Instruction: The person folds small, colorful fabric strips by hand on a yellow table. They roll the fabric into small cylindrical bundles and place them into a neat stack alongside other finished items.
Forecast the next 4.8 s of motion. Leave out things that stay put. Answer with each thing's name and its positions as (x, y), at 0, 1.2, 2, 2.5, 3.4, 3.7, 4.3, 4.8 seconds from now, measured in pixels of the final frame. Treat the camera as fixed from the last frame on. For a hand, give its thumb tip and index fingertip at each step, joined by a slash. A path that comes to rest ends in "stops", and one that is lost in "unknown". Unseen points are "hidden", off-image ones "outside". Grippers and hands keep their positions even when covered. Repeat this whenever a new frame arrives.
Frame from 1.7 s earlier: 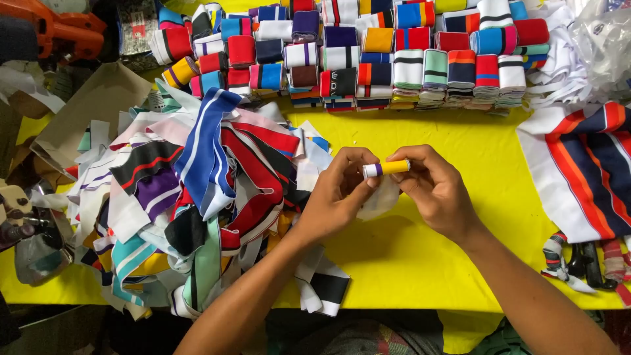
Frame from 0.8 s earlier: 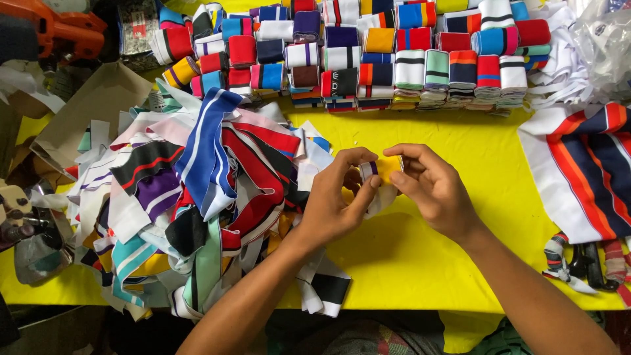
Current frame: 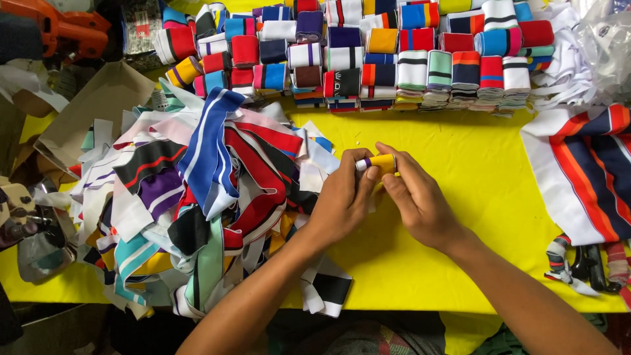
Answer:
yellow, purple and white fabric strip: (377, 164) (379, 170) (383, 173) (383, 179) (380, 175) (387, 168) (385, 173) (379, 166)
left hand: (371, 172)/(373, 162) (373, 177)/(373, 169) (375, 184)/(377, 165) (360, 167)/(376, 163) (377, 175)/(373, 157) (377, 175)/(379, 165) (385, 180)/(383, 171) (376, 171)/(381, 161)
right hand: (390, 174)/(378, 145) (394, 180)/(389, 176) (395, 180)/(388, 164) (404, 178)/(389, 163) (391, 178)/(379, 170) (398, 172)/(391, 165) (398, 174)/(392, 167) (390, 173)/(374, 150)

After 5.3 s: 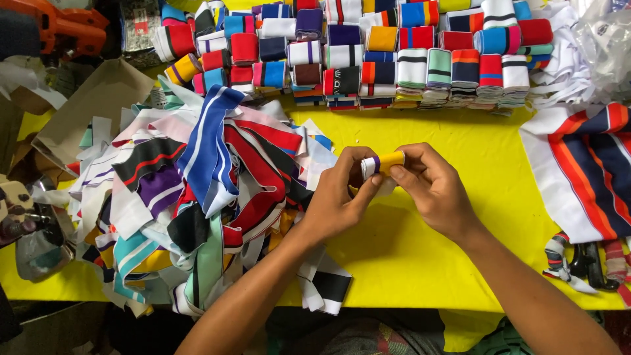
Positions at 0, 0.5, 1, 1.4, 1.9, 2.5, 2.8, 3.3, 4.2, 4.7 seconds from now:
left hand: (377, 178)/(377, 161) (348, 161)/(378, 153) (371, 169)/(370, 154) (371, 171)/(370, 154) (376, 173)/(378, 160) (377, 177)/(377, 155) (371, 172)/(375, 153) (377, 174)/(376, 148) (376, 175)/(380, 155) (370, 174)/(380, 157)
right hand: (398, 169)/(393, 162) (412, 175)/(399, 160) (394, 174)/(389, 138) (392, 173)/(381, 155) (392, 172)/(385, 160) (402, 172)/(396, 154) (409, 175)/(395, 158) (386, 178)/(377, 170) (395, 173)/(387, 162) (397, 172)/(391, 153)

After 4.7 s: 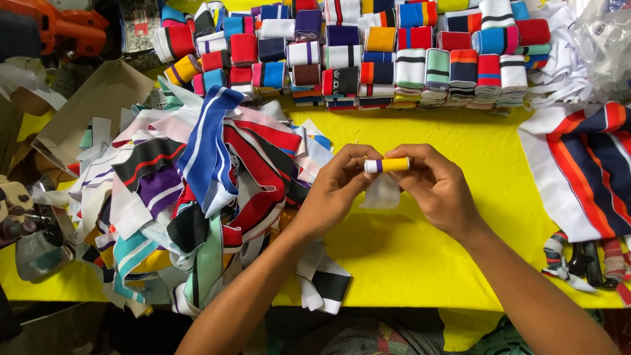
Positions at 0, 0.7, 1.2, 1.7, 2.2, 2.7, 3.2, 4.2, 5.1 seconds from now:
left hand: (368, 174)/(378, 157) (375, 174)/(374, 156) (372, 177)/(375, 162) (377, 178)/(377, 163) (376, 176)/(374, 160) (374, 174)/(375, 159) (379, 175)/(375, 158) (380, 178)/(380, 164) (377, 183)/(378, 161)
right hand: (395, 172)/(389, 153) (392, 174)/(387, 150) (388, 173)/(377, 168) (389, 173)/(385, 176) (393, 175)/(386, 165) stops

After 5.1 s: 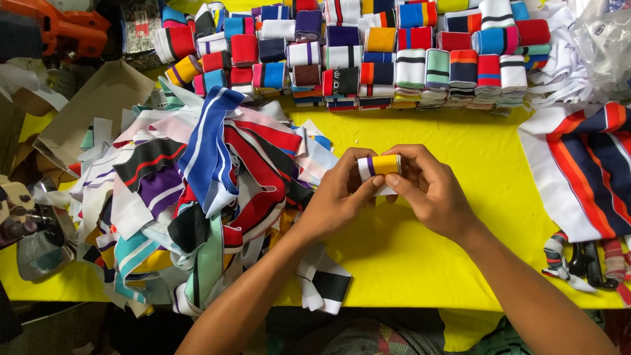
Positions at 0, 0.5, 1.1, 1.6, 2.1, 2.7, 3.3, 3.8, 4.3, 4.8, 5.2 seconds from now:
yellow, purple and white fabric strip: (380, 167) (384, 171) (377, 168) (386, 165) (385, 165) (384, 163) (393, 160) (403, 150) (513, 97) (532, 97) (527, 92)
left hand: (378, 183)/(379, 161) (367, 165)/(379, 159) (379, 179)/(376, 157) (382, 176)/(381, 160) (378, 173)/(380, 158) (378, 171)/(378, 156) (379, 173)/(380, 164) (379, 176)/(382, 167) (380, 177)/(382, 173) stops
right hand: (391, 179)/(386, 160) (396, 177)/(386, 161) (387, 172)/(380, 150) (392, 170)/(396, 141) (393, 173)/(396, 142) (398, 168)/(394, 164) (407, 165)/(398, 164) (414, 157)/(408, 152) (526, 109)/(532, 101) (540, 104)/(539, 90) (536, 95)/(529, 86)

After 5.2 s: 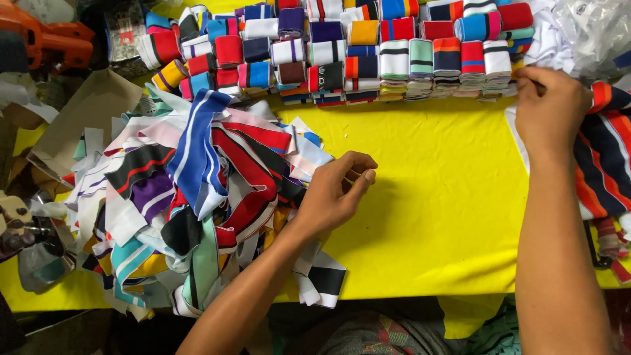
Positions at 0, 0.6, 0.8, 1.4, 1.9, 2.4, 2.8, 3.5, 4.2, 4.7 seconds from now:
pale blue and pink fabric strip: (309, 155) (309, 155) (309, 155) (309, 155) (309, 155) (332, 155) (367, 132) (388, 141) stops
bunch of white fabric scraps: (548, 43) (548, 43) (548, 43) (548, 43) (548, 43) (548, 43) (548, 43) (548, 43) (559, 44) (610, 54)
left hand: (373, 173)/(375, 168) (380, 176)/(380, 171) (381, 194)/(384, 188) (333, 258)/(326, 258) (298, 207)/(303, 192) (329, 183)/(335, 178) (386, 174)/(377, 168) (369, 156)/(371, 152) (542, 88)/(552, 68) (548, 79)/(576, 30)
right hand: (526, 79)/(518, 70) (525, 96)/(512, 80) (523, 95)/(516, 78) (493, 137)/(478, 112) (335, 188)/(325, 171) (368, 160)/(362, 162) (418, 128)/(435, 128) (551, 79)/(574, 45) (560, 72)/(568, 37) outside

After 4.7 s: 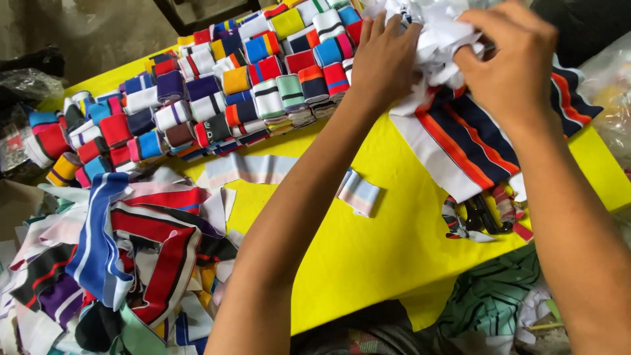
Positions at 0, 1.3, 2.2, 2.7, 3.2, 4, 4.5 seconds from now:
bunch of white fabric scraps: (439, 44) (488, 85) (486, 94) stops
small white fabric scrap: hidden (395, 61) (395, 61) (397, 58) (524, 47) hidden hidden
left hand: (415, 70)/(417, 25) (446, 117)/(447, 119) (389, 184)/(398, 178) (370, 195)/(379, 183) (440, 124)/(452, 107) (422, 145)/(418, 106) (426, 140)/(402, 100)
right hand: (464, 36)/(459, 15) (496, 119)/(490, 79) (418, 93)/(411, 80) (398, 58)/(396, 54) (524, 43)/(520, 40) (407, 90)/(402, 86) (391, 83)/(386, 66)

